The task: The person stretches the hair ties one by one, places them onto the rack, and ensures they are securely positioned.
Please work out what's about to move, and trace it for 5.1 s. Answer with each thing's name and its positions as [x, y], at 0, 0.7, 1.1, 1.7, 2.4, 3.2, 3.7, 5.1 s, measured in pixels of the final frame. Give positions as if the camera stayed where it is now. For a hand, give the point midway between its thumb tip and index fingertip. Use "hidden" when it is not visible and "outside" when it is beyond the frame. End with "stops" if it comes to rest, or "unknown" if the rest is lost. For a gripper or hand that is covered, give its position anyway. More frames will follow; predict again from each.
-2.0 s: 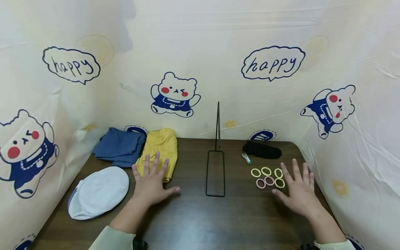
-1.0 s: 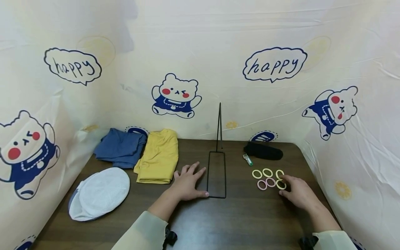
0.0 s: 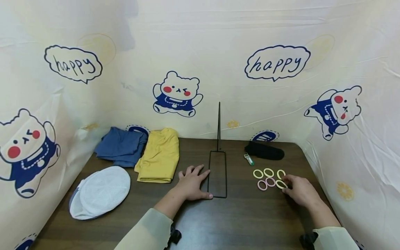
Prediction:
yellow hair tie: [282, 184] [280, 177] [271, 170] [258, 159] [241, 151] [222, 148] [223, 134] [219, 110]
right hand: [277, 187] [276, 180] [267, 172] [254, 162] [238, 155] [219, 150] [219, 136] [221, 114]

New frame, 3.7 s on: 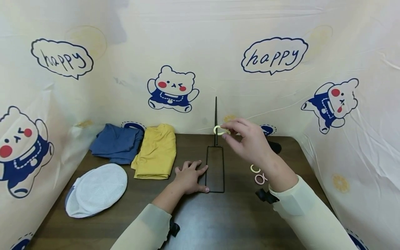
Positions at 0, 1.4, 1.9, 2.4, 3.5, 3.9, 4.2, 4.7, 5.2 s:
yellow hair tie: [219, 130] [216, 105] stops
right hand: [215, 132] [218, 110] [234, 127] [248, 140] [269, 162] [271, 166] stops

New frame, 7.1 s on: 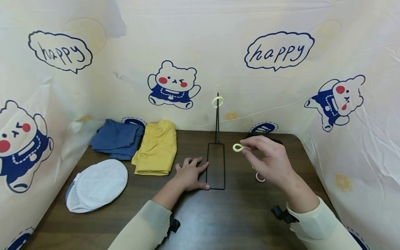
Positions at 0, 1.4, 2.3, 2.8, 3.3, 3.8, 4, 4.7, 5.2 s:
yellow hair tie: [238, 147] [220, 129] [221, 104] stops
right hand: [236, 148] [215, 132] [214, 107] [219, 108] [228, 121] [237, 136] [242, 140] [258, 153] [263, 165]

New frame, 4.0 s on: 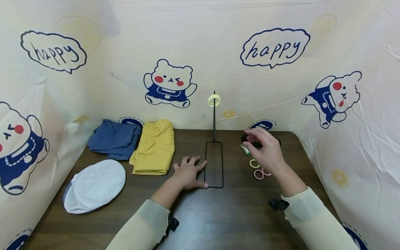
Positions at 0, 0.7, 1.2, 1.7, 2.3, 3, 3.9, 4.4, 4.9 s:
pink hair tie: [266, 172] [266, 172] [266, 172] [268, 171] [268, 172] [267, 169] [255, 158] [245, 151] [232, 146]
right hand: [239, 138] [256, 151] [261, 163] [261, 171] [261, 171] [263, 169] [251, 159] [241, 154] [230, 149]

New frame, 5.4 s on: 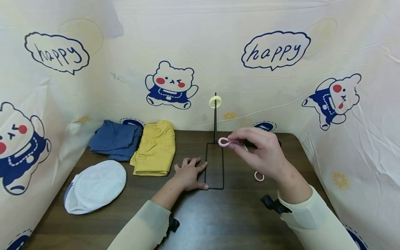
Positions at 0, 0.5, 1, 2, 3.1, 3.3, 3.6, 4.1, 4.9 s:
pink hair tie: [224, 142] [219, 138] [218, 126] [215, 104] stops
right hand: [222, 145] [215, 140] [214, 129] [212, 110] [238, 140] [243, 143] [249, 150] [257, 157] [260, 161]

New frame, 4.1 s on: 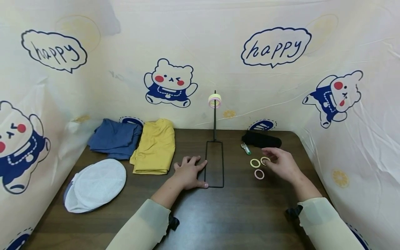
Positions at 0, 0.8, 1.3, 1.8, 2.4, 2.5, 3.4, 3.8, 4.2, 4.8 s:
yellow hair tie: [265, 161] [266, 161] [265, 161] [262, 159] [252, 152] [250, 151] [232, 145] [226, 142] [218, 139] [216, 126]
right hand: [257, 156] [260, 159] [261, 160] [259, 159] [248, 153] [247, 152] [230, 147] [224, 144] [216, 141] [213, 131]

